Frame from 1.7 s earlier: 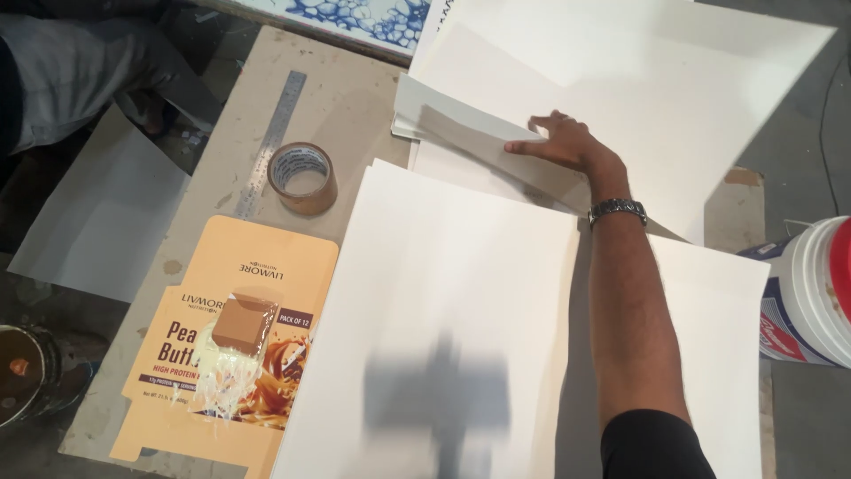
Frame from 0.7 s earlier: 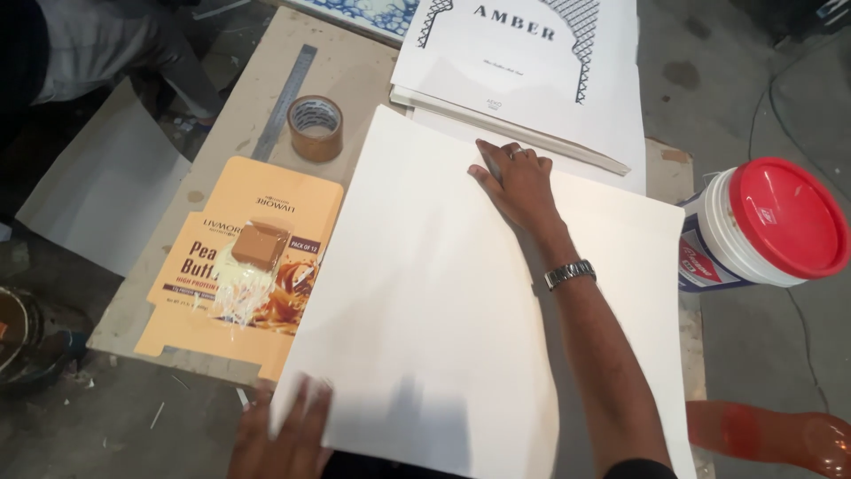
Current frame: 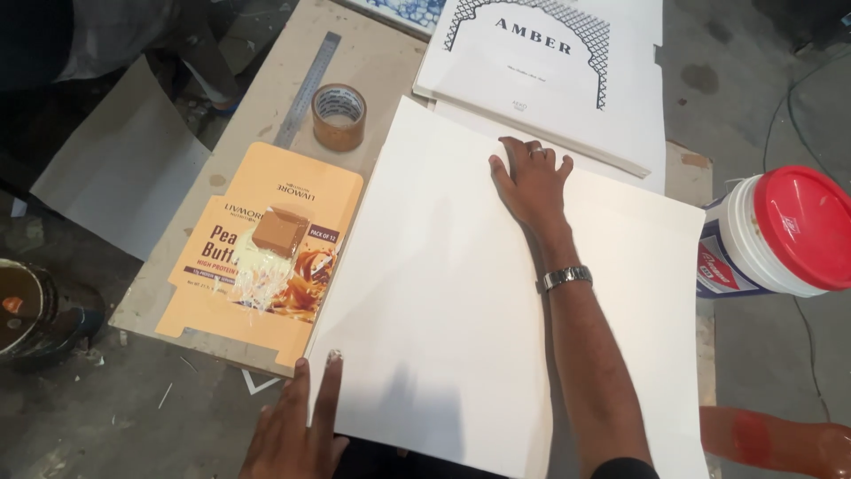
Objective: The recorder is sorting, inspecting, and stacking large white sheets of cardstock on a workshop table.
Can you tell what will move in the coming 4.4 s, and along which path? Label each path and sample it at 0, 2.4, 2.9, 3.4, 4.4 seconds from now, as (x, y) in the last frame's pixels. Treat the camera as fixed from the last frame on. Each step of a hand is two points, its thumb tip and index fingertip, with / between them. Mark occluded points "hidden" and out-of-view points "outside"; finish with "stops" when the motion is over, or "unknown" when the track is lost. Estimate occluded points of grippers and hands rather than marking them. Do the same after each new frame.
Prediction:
left hand: (352, 429)/(338, 344) (394, 390)/(389, 357) (313, 138)/(283, 63) (426, 309)/(423, 239) (516, 298)/(497, 239)
right hand: (493, 164)/(505, 142) (513, 149)/(527, 123) (505, 178)/(518, 153) (519, 209)/(533, 183) (556, 228)/(569, 198)

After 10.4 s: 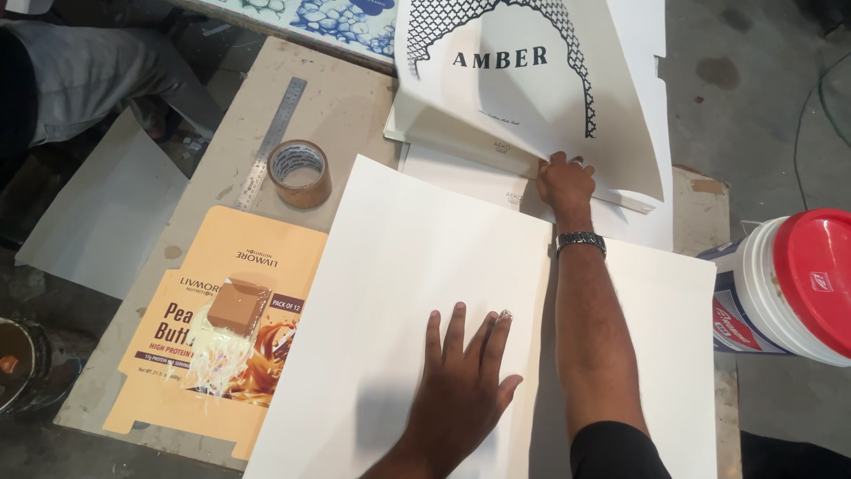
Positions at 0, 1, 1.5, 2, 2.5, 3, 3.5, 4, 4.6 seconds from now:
white sheet printed AMBER: (516, 72) (496, 75) (495, 83) (493, 65) hidden hidden hidden hidden hidden
left hand: (516, 387)/(499, 318) (518, 381)/(494, 315) (518, 378)/(494, 312) (519, 377)/(496, 314) (497, 363)/(449, 294) (229, 394)/(216, 359) (255, 380)/(238, 348) (283, 273)/(299, 245) (355, 170)/(369, 158)
right hand: (544, 162)/(558, 159) (542, 168)/(549, 174) (536, 174)/(546, 182) (532, 170)/(537, 164) (483, 231)/(489, 204) (481, 233)/(506, 197) (465, 243)/(501, 204) stops

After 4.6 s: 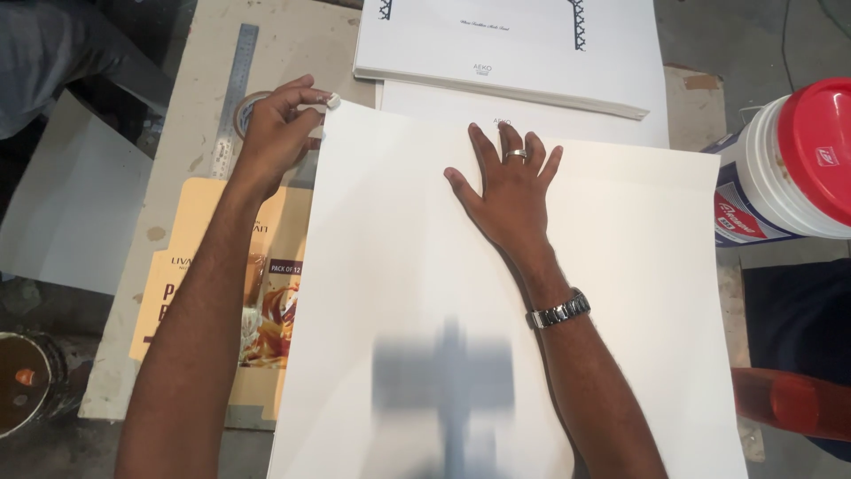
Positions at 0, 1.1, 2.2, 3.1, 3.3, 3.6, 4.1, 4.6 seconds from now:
left hand: (318, 118)/(331, 104) (304, 160)/(324, 151) outside (237, 348)/(225, 313) (243, 345)/(229, 313) (228, 344)/(231, 319) (310, 124)/(327, 102) (308, 126)/(324, 121)

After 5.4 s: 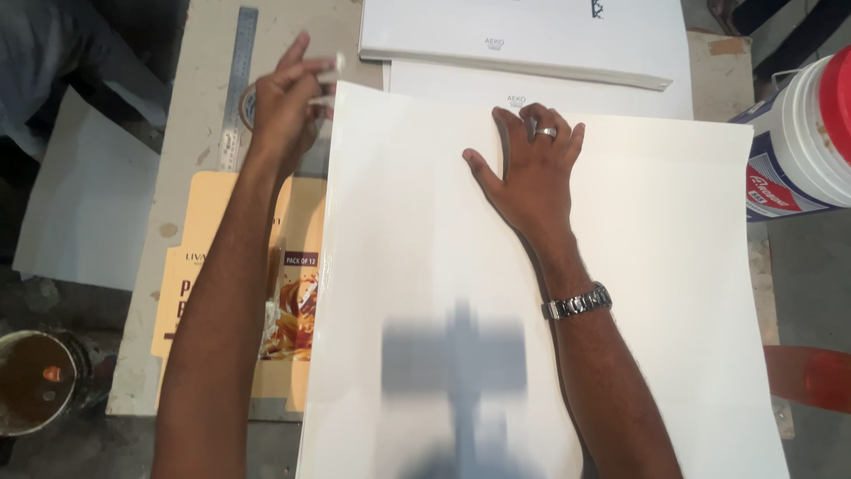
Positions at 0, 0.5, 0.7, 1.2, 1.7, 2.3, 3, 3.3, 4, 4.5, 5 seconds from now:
left hand: (318, 89)/(337, 71) (317, 96)/(338, 87) (315, 125)/(335, 118) (308, 316)/(323, 312) outside outside/(288, 478) (280, 451)/(307, 436) (285, 425)/(309, 409) outside/(408, 396) (287, 255)/(302, 235) (310, 266)/(306, 263)
right hand: (467, 157)/(501, 118) (467, 157)/(502, 117) (466, 157)/(501, 116) (471, 157)/(505, 115) (477, 160)/(508, 120) (485, 158)/(504, 130) (485, 156)/(492, 151) (479, 166)/(493, 150) (465, 457)/(465, 367) outside/(457, 399) outside/(463, 396)

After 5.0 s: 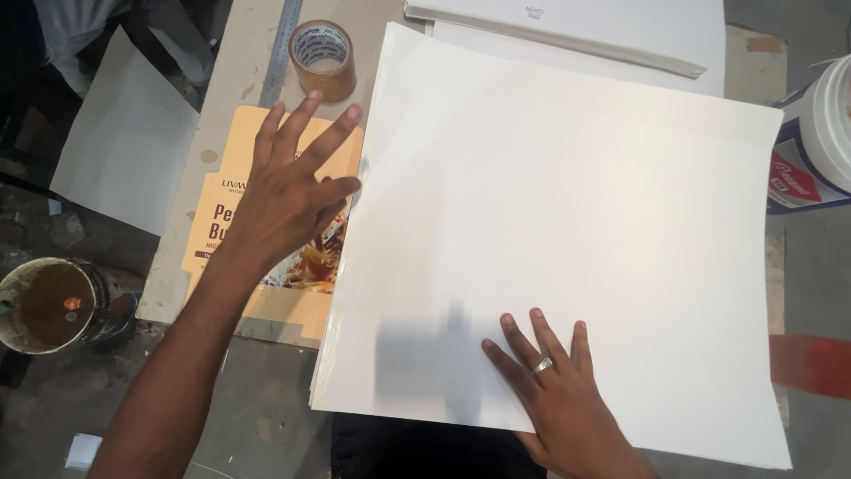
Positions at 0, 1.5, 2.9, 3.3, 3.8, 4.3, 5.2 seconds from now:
blank white cardstock sheet: (558, 242) (606, 86) outside hidden hidden hidden hidden
left hand: (349, 198)/(347, 193) (452, 409)/(437, 338) (508, 401)/(505, 342) (292, 304)/(266, 269) (300, 278)/(280, 246) (257, 289)/(265, 257) (383, 52)/(393, 28)
right hand: (508, 425)/(482, 336) (542, 217)/(529, 174) (484, 195)/(489, 177) (475, 232)/(479, 195) stops

